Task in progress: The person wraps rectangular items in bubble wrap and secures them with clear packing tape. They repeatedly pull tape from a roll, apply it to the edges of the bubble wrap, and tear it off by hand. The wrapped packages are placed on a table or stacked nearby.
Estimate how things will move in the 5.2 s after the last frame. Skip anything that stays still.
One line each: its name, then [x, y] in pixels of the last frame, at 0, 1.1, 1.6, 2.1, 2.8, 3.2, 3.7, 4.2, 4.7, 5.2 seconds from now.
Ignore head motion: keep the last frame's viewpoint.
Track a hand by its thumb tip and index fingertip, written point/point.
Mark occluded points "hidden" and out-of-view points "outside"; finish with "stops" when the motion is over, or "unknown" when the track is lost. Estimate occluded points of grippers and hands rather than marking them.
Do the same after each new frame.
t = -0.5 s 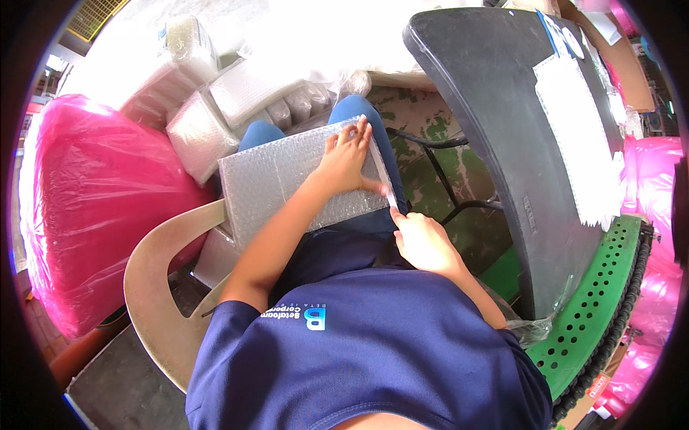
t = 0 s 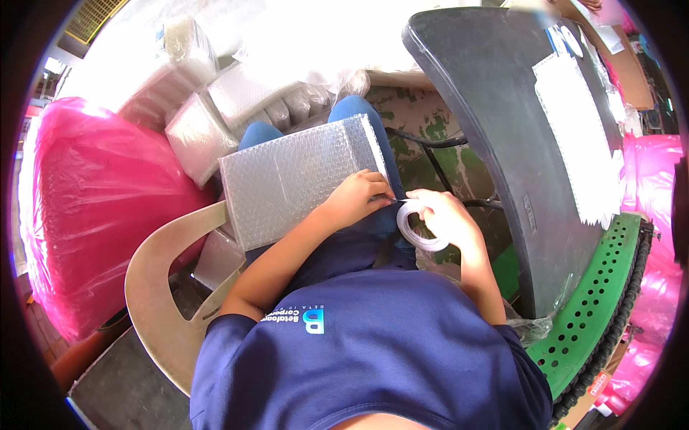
bubble wrap pouch with white tape strip: [301, 181] [301, 165] [301, 165] [370, 128] [362, 150] [336, 125] [607, 127] [575, 115] stops
white tape roll: [422, 226] hidden [422, 234] [443, 241] [444, 215] [446, 212] [575, 161] [530, 221] [401, 164] [419, 160]
clear bubble wrap pouch: hidden hidden hidden hidden hidden hidden [393, 149] [393, 149] [399, 130] [403, 115]
left hand: [385, 204]/[389, 198] [379, 199]/[383, 196] [358, 200]/[368, 193] [306, 158]/[261, 156] [327, 165]/[324, 145] [254, 143]/[281, 118] [288, 149]/[299, 138] [297, 158]/[305, 149] [284, 155]/[302, 152] [288, 155]/[305, 151]
right hand: [423, 208]/[409, 196] [401, 206]/[405, 208] [388, 195]/[380, 159] [429, 182]/[416, 147] [415, 174]/[408, 157] [419, 155]/[402, 138] [618, 129]/[616, 125] [541, 144]/[532, 120] [380, 137]/[382, 145] [412, 123]/[409, 122]

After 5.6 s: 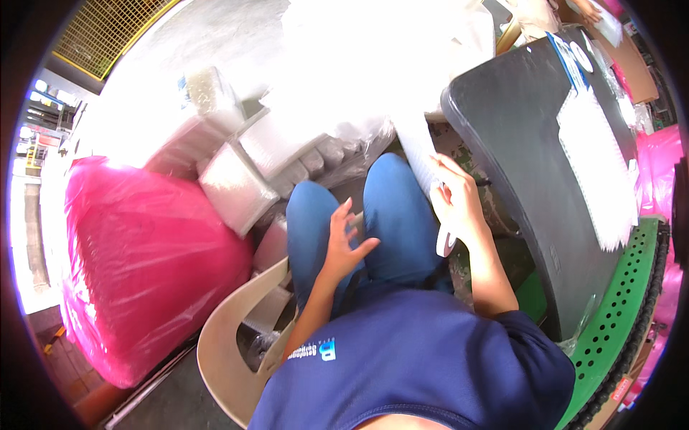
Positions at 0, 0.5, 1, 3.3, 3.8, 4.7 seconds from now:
white tape roll: [447, 235] [424, 278] [540, 296] hidden hidden hidden
clear bubble wrap pouch: [418, 150] [376, 219] [258, 212] [355, 214] [354, 217] [365, 218]
left hand: [376, 241]/[353, 203] [370, 239]/[353, 215] [228, 266]/[228, 250] [346, 376]/[343, 374] [329, 358]/[323, 351] [353, 293]/[347, 295]
right hand: [437, 188]/[428, 159] [398, 204]/[393, 188] [591, 234]/[595, 202] [405, 197]/[405, 196] [408, 204]/[405, 201] [419, 224]/[414, 215]

